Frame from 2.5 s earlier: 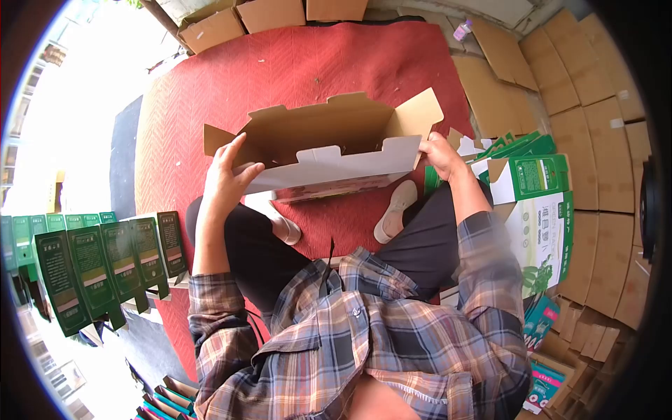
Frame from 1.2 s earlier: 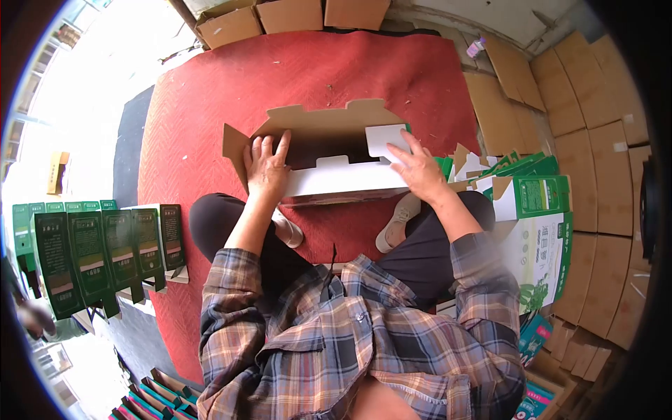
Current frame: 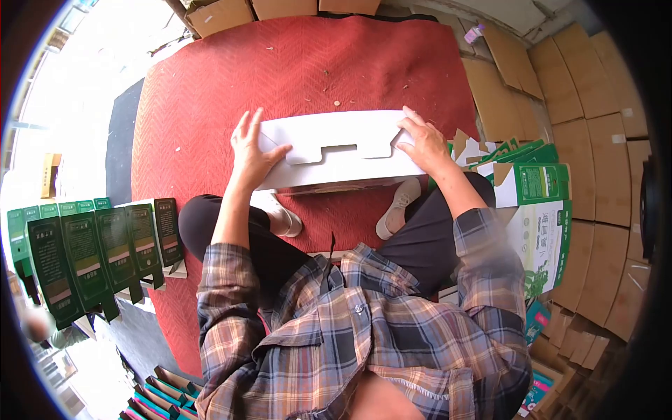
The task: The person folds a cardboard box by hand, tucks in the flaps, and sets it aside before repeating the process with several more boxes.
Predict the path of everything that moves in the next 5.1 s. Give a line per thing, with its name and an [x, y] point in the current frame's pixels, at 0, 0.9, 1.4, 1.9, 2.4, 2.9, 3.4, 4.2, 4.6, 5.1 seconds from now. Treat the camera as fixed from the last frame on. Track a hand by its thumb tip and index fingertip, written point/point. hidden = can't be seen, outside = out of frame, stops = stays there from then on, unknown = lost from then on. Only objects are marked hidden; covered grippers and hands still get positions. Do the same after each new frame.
green and white radish gift box: [336, 150] [341, 184] [351, 137] [335, 142] [330, 153] [333, 153] [327, 153] [324, 154] [320, 149] [298, 128]
left hand: [286, 143]/[261, 108] [248, 136]/[252, 147] [259, 158]/[248, 141] [256, 160]/[260, 161] [264, 156]/[261, 148] [283, 168]/[273, 151] [302, 190]/[297, 155] [303, 193]/[301, 150] [293, 187]/[295, 150] [287, 168]/[279, 133]
right hand: [401, 144]/[402, 123] [415, 121]/[412, 138] [430, 112]/[421, 124] [409, 147]/[403, 147] [401, 143]/[395, 133] [388, 136]/[390, 131] [379, 176]/[373, 142] [371, 183]/[366, 142] [372, 178]/[366, 135] [375, 142]/[372, 97]

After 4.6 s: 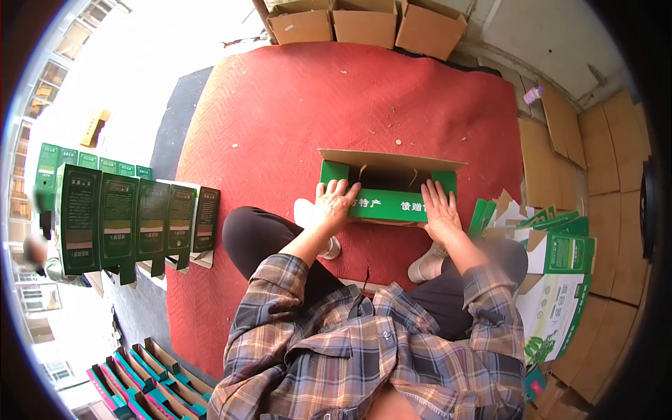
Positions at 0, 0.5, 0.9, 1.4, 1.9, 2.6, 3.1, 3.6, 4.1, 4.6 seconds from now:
green and white radish gift box: [388, 189] [376, 166] [272, 83] [232, 138] [212, 130] [212, 136] stops
green and white radish gift box: [551, 294] [551, 294] [551, 294] [551, 294] [551, 294] [551, 294] [551, 294] [551, 294] [560, 309] [568, 184]
left hand: [350, 215]/[360, 182] [347, 195]/[347, 161] [251, 106]/[256, 110] [229, 160]/[236, 157] [207, 161]/[214, 169] [262, 215]/[264, 208] [355, 152]/[361, 137] [353, 181]/[357, 166] [357, 182]/[362, 166] [367, 167]/[371, 133]
right hand: [421, 222]/[425, 182] [433, 191]/[441, 149] [493, 164]/[499, 144] [474, 168]/[477, 154] [456, 165]/[461, 153] [514, 188]/[516, 178] [529, 337]/[533, 341] [520, 349]/[520, 355] [554, 367]/[551, 362] [597, 287]/[597, 276]

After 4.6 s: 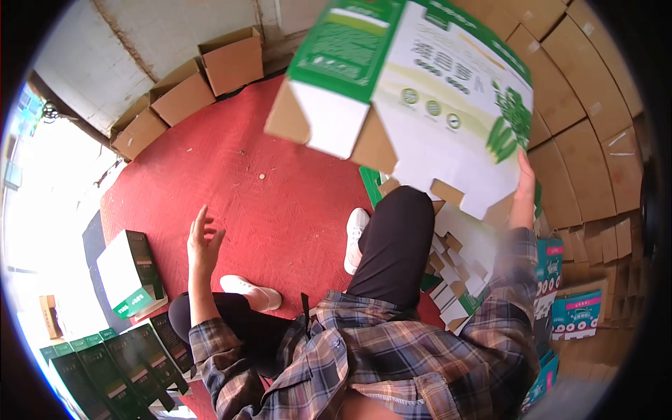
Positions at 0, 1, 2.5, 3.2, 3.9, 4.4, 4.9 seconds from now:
green and white radish gift box: [415, 94] [270, 192] [258, 193] [248, 201] [248, 196] [241, 198] [243, 199]
left hand: [222, 230]/[206, 203] [189, 233]/[181, 233] [176, 219]/[146, 202] [186, 240]/[168, 206] [198, 226]/[188, 193] [198, 225]/[184, 197] [204, 237]/[199, 233]
right hand: [519, 147]/[512, 139] [351, 123]/[342, 132] [311, 162]/[308, 161] [313, 164]/[313, 161] [304, 161]/[292, 144] [296, 165]/[270, 136] [298, 167]/[271, 137]

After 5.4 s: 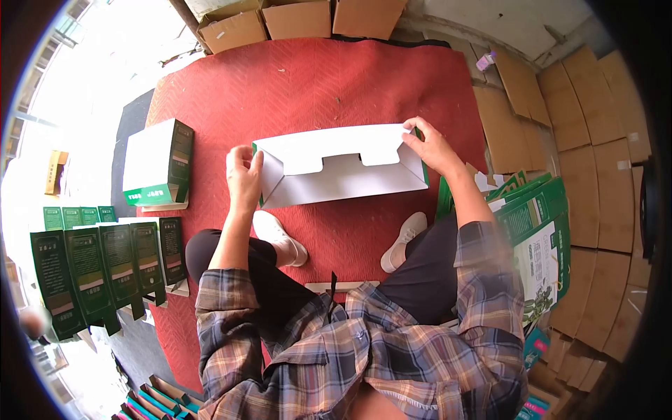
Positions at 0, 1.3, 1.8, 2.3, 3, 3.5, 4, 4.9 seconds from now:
green and white radish gift box: [340, 166] [347, 214] [344, 163] [349, 166] [351, 167] [353, 165] [349, 168] [344, 170]
left hand: [263, 152]/[253, 144] [278, 189]/[281, 193] [255, 173]/[266, 177] [273, 176]/[272, 170] [298, 181]/[282, 151] [303, 190]/[279, 143] [302, 183]/[288, 148] [311, 201]/[307, 167]
right hand: [403, 136]/[406, 123] [412, 160]/[410, 180] [429, 165]/[422, 166] [425, 172]/[422, 168] [418, 139]/[422, 142] [411, 124]/[422, 133] [400, 137]/[400, 145] [399, 184]/[391, 156]

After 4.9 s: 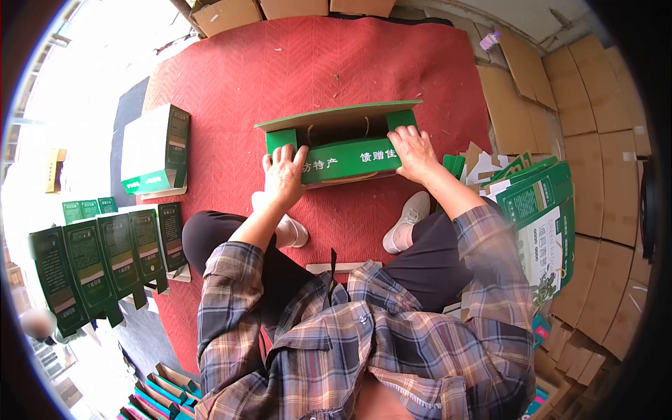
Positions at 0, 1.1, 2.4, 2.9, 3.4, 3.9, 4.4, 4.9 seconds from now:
green and white radish gift box: [342, 147] [322, 142] [142, 143] [133, 142] [142, 140] stops
green and white radish box with yellow handle: [534, 229] [534, 229] [534, 229] [534, 229] [534, 229] [534, 229] [534, 229] [542, 251]
left hand: [310, 180]/[305, 145] [303, 170]/[292, 138] [133, 172]/[139, 167] [144, 178]/[145, 182] [195, 137]/[195, 123] [316, 194]/[315, 172] [311, 187]/[308, 166] [314, 188]/[311, 164]
right hand: [401, 162]/[392, 132] [397, 151]/[396, 102] [456, 134]/[460, 128] [446, 138]/[448, 131] [479, 153]/[479, 143] [522, 279]/[533, 281] [512, 301]/[514, 305] [511, 304]/[510, 308]

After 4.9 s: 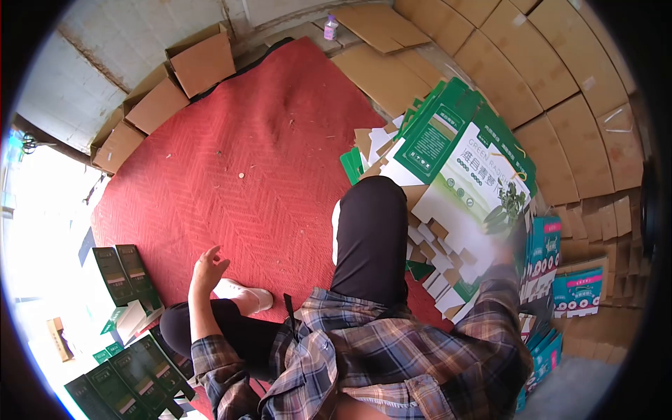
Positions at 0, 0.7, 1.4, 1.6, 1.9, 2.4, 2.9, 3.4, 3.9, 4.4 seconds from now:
green and white radish box with yellow handle: [469, 176] [469, 184] [301, 115] [264, 168] [240, 185] [237, 189] [240, 192] [234, 198] [235, 198] [240, 207]
left hand: [227, 261]/[218, 244] [228, 262]/[218, 244] [203, 245]/[166, 219] [165, 248]/[143, 236] [168, 246]/[169, 241] [176, 251]/[178, 246] [178, 251]/[182, 249] [159, 250]/[165, 252] [147, 250]/[128, 238] [164, 237]/[162, 233]
right hand: [491, 237]/[494, 240] [525, 227]/[508, 224] [447, 111]/[425, 108] [360, 101]/[342, 101] [319, 112]/[313, 121] [261, 134]/[303, 83] [278, 135]/[288, 93] [296, 165]/[278, 130] [299, 169]/[280, 135] [304, 168]/[283, 134]

